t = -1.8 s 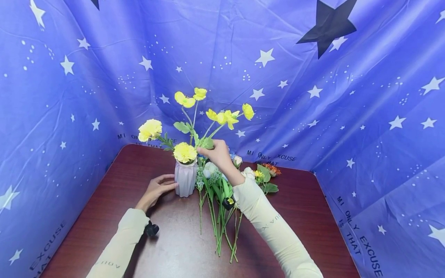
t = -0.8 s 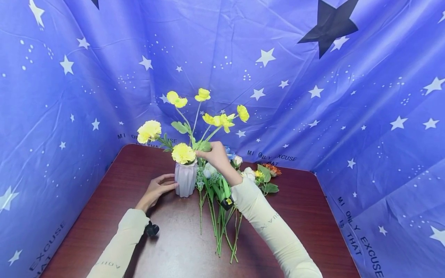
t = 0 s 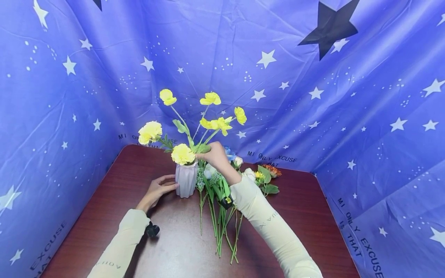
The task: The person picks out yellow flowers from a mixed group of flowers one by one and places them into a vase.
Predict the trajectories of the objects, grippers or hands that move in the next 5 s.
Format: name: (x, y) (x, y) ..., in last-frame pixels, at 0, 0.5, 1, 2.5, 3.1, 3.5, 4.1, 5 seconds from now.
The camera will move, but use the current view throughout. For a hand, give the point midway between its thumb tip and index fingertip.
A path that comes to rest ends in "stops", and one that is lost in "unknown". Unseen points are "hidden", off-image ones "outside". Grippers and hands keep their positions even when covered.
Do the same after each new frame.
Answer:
right hand: (207, 157) (205, 152) (203, 153) (232, 154) (244, 168) (246, 181) (247, 193) (246, 198)

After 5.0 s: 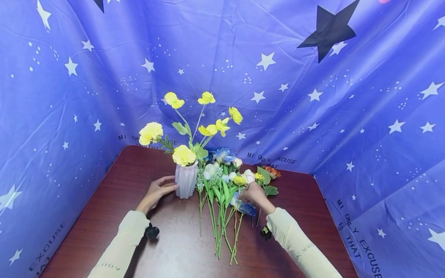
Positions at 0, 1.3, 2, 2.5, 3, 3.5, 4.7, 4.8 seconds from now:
single yellow poppy stem: (239, 182) (239, 184) (238, 183) (237, 182) (235, 181) (236, 179) (246, 152) (247, 149)
right hand: (245, 199) (243, 204) (243, 204) (242, 202) (242, 201) (243, 198) (249, 174) (249, 171)

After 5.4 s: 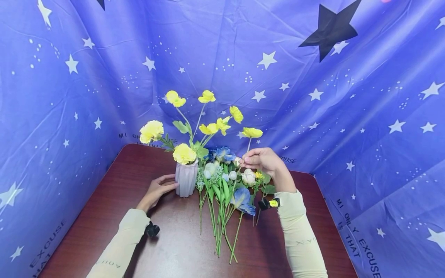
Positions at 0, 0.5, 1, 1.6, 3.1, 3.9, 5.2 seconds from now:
single yellow poppy stem: (252, 137) (255, 129) (255, 125) (259, 124) (258, 128) (243, 127) (233, 126)
right hand: (250, 159) (250, 152) (247, 149) (246, 143) (239, 142) (228, 142) (219, 142)

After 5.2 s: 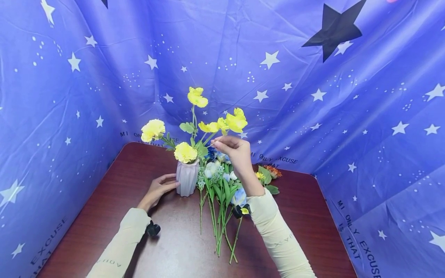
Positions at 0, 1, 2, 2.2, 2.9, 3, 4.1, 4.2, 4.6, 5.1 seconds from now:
single yellow poppy stem: (234, 126) (221, 137) (215, 137) (214, 138) (213, 134) (213, 134) (212, 132) stops
right hand: (221, 141) (212, 149) (209, 151) (209, 151) (208, 150) stops

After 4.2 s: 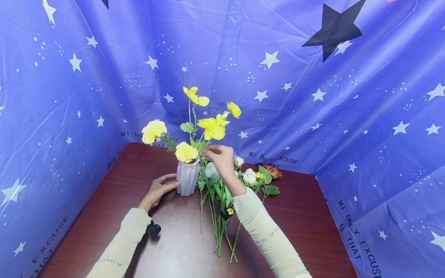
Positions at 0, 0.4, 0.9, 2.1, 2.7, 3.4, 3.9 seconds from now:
right hand: (209, 148) (208, 148) (210, 147) (211, 148) (229, 146) (256, 152) (263, 164)

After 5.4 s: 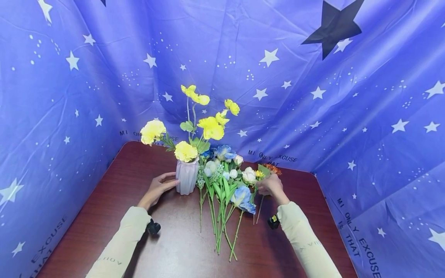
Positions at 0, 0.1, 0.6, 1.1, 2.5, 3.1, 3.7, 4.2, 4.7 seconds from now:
right hand: (263, 186) (263, 188) (261, 192) (261, 193) (262, 194) (264, 196) (265, 194) (269, 191) unknown

